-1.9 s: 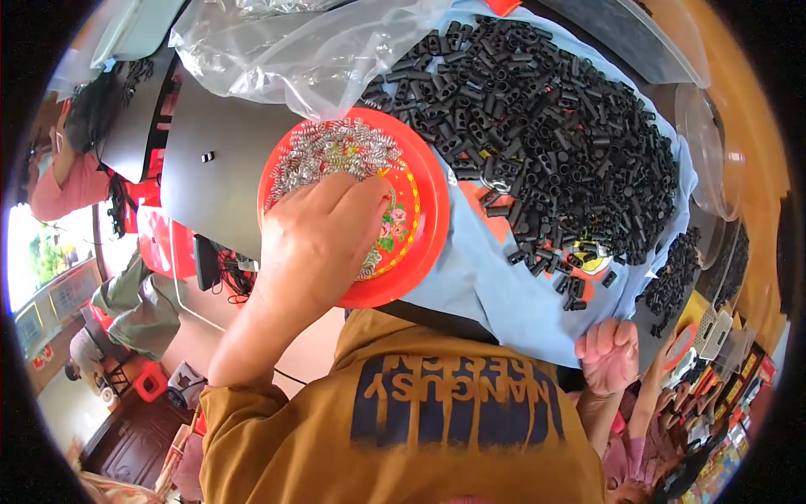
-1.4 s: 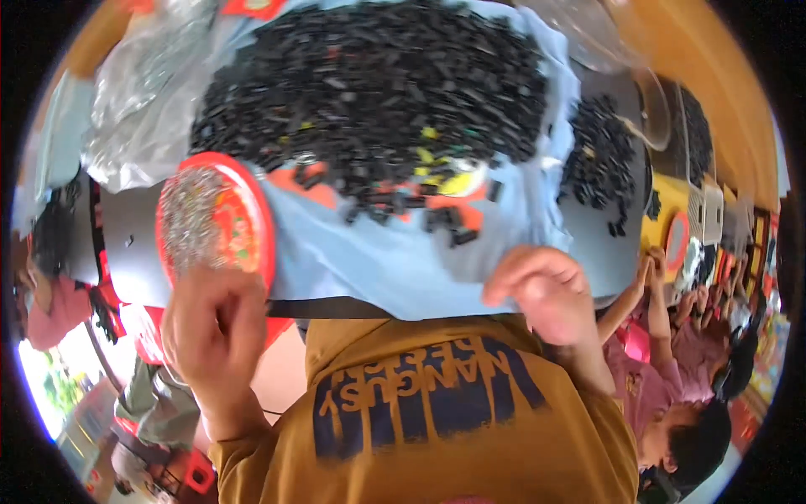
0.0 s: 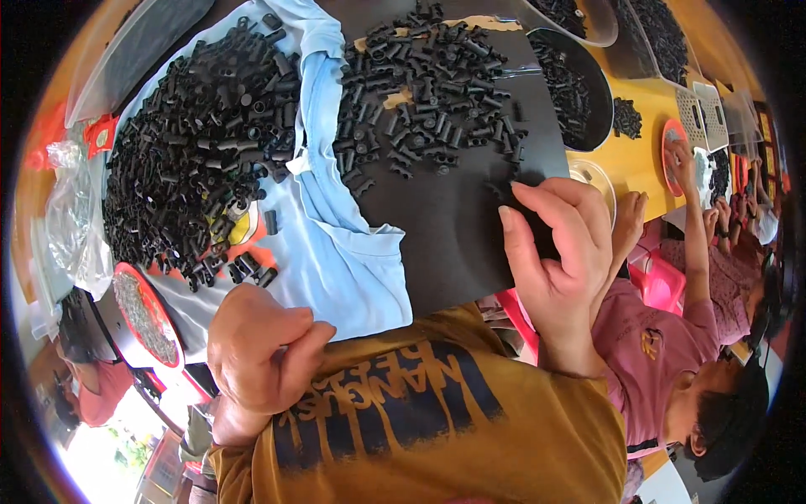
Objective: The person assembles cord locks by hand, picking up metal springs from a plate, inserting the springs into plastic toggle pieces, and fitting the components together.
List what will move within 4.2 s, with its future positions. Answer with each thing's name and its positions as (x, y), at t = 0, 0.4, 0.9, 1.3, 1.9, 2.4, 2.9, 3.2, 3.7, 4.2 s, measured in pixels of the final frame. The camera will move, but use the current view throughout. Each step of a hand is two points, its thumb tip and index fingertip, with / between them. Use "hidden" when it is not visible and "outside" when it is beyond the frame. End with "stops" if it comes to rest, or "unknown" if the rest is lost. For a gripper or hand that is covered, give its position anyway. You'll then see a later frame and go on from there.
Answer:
black plastic toggle barrel: (271, 222) (271, 222) (271, 222) (273, 237) (251, 243) (248, 338) (255, 335) (261, 335) (329, 352) (364, 344)
small metal spring: hidden hidden hidden hidden (207, 363) (229, 349) (253, 333) (265, 332) (333, 350) hidden
left hand: (320, 315)/(301, 312) (271, 314)/(269, 293) (304, 350)/(312, 336) (289, 366)/(296, 353) (181, 349)/(207, 347) (214, 354)/(216, 334) (255, 333)/(241, 315) (260, 331)/(242, 316) (274, 291)/(278, 262) (355, 206)/(368, 175)
right hand: (514, 212)/(525, 190) (466, 224)/(473, 198) (398, 235)/(381, 205) (303, 234)/(275, 216) (275, 246)/(253, 234) (268, 344)/(251, 320) (276, 342)/(258, 320) (285, 347)/(262, 319) (346, 360)/(328, 339) (374, 356)/(360, 336)

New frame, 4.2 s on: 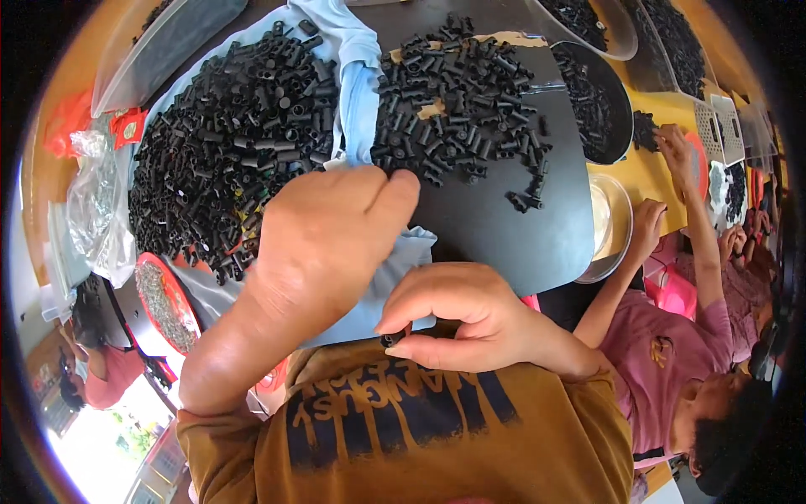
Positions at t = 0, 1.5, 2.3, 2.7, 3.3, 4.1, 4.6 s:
black plastic toggle barrel: (389, 340) (327, 316) (313, 320) (315, 324) (312, 336) (309, 352) (308, 353)
black plastic toggle plunger: hidden (330, 321) (293, 323) (304, 326) (310, 333) (317, 343) hidden
left hand: (386, 210)/(399, 181) (336, 320)/(304, 308) (296, 327)/(271, 310) (292, 326)/(282, 310) (294, 377)/(289, 355) (324, 362)/(302, 325) (328, 338)/(295, 321)
right hand: (398, 353)/(385, 333) (340, 325)/(325, 298) (330, 333)/(312, 307) (331, 337)/(315, 315) (340, 368)/(319, 360) (329, 346)/(307, 329) (318, 349)/(298, 338)

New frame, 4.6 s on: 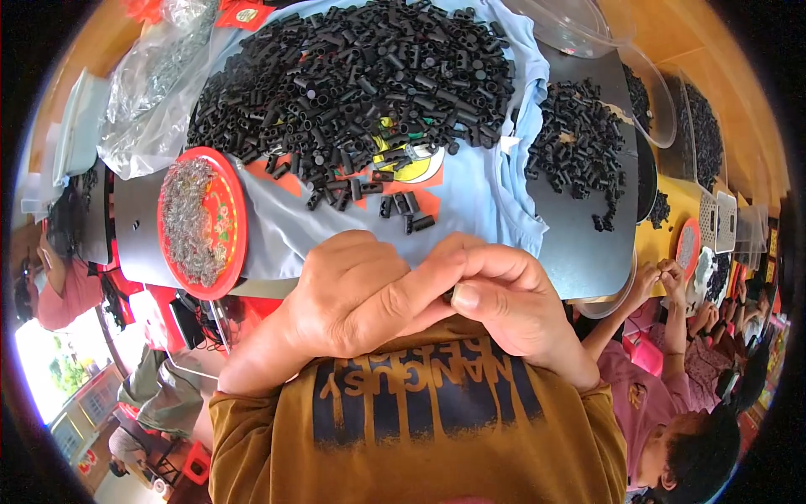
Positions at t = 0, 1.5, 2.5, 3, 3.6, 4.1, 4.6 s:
black plastic toggle barrel: (448, 296) (445, 289) (463, 280) hidden hidden hidden hidden
black plastic toggle barrel: (422, 223) (422, 223) (422, 223) (422, 223) (422, 223) (422, 225) (432, 264)
left hand: (434, 295)/(450, 259) (433, 278)/(438, 244) (449, 294)/(472, 221) (362, 280)/(389, 238) (340, 277)/(366, 256) (341, 246)/(362, 223) (385, 276)/(395, 252)
right hand: (457, 294)/(436, 280) (458, 283)/(425, 277) (472, 291)/(459, 275) unknown

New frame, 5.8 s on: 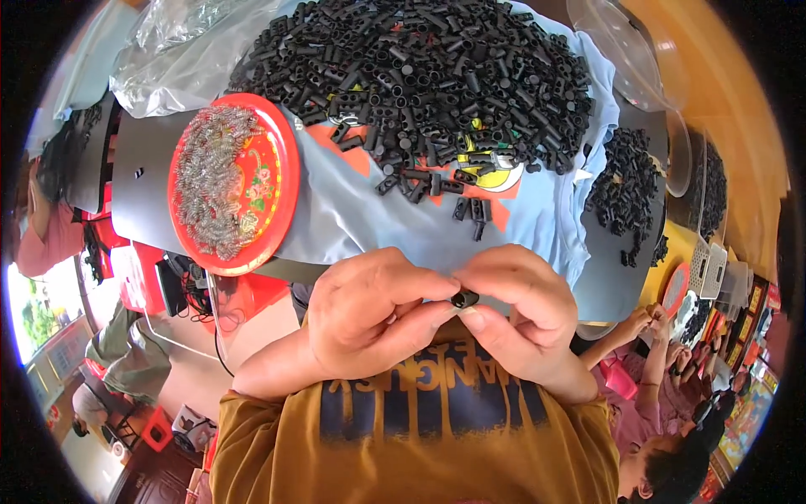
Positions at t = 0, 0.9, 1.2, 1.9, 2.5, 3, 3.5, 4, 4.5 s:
black plastic toggle barrel: (465, 299) (497, 262) (494, 262) (493, 269) (421, 276) (434, 278) (427, 289) (490, 290) (538, 273)
small metal spring: hidden hidden hidden hidden (408, 272) (414, 277) (419, 285) (490, 289) (536, 272)
left hand: (439, 306)/(452, 284) (223, 193)/(221, 192) (230, 186)/(226, 182) (230, 204)/(230, 192) (390, 280)/(397, 264) (399, 283)/(408, 264) (403, 288)/(417, 268) (395, 274)/(416, 246) (456, 256)/(469, 238)
right hand: (458, 316)/(461, 279) (484, 275)/(495, 256) (483, 274)/(494, 256) (480, 281)/(490, 262) (419, 298)/(414, 273) (431, 299)/(427, 274) (423, 306)/(424, 280) (473, 310)/(476, 284) (522, 288)/(527, 270)

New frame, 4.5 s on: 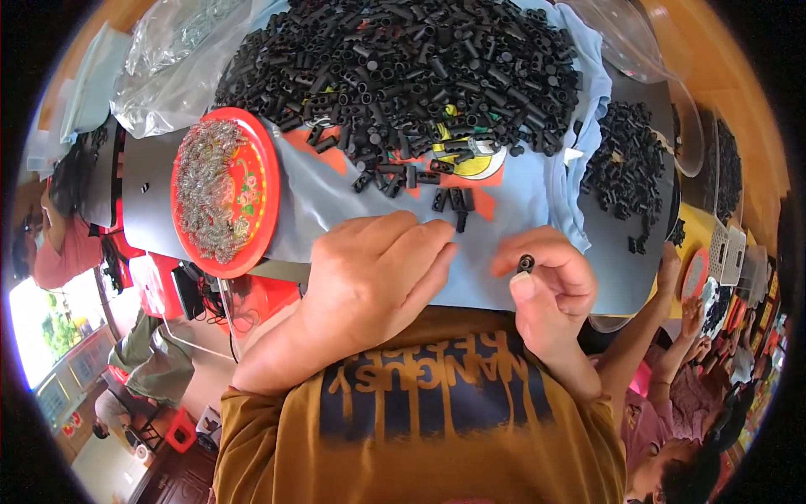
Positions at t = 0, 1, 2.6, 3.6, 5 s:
black plastic toggle barrel: (525, 263) (501, 269) (482, 281) (464, 288) (464, 289)
small metal spring: (525, 262) (502, 268) hidden hidden hidden
black plastic toggle plunger: (461, 220) (482, 265) (477, 269) (463, 280) hidden
left hand: (441, 248)/(450, 229) (467, 277)/(466, 260) (464, 274)/(475, 249) (452, 299)/(468, 242) (457, 285)/(470, 232)
right hand: (510, 280)/(515, 260) (488, 290)/(491, 263) (467, 301)/(467, 279) (464, 300)/(455, 289) (467, 290)/(455, 281)

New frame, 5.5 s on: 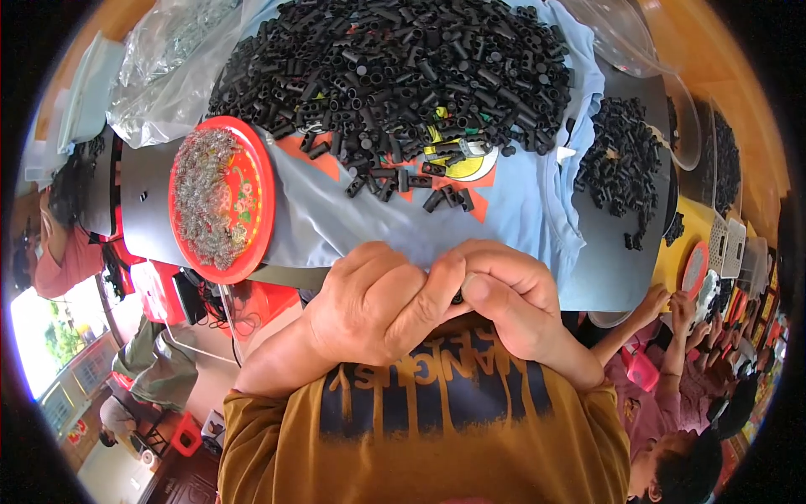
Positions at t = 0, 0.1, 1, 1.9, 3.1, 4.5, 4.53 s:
black plastic toggle barrel: (508, 150) (508, 150) (508, 150) (508, 150) hidden (566, 249) (568, 248)
left hand: (449, 286)/(459, 247) (454, 284)/(464, 243) (418, 297)/(435, 255) (416, 242)/(427, 218) (503, 187)/(514, 159) (468, 274)/(480, 241) (455, 270)/(466, 239)

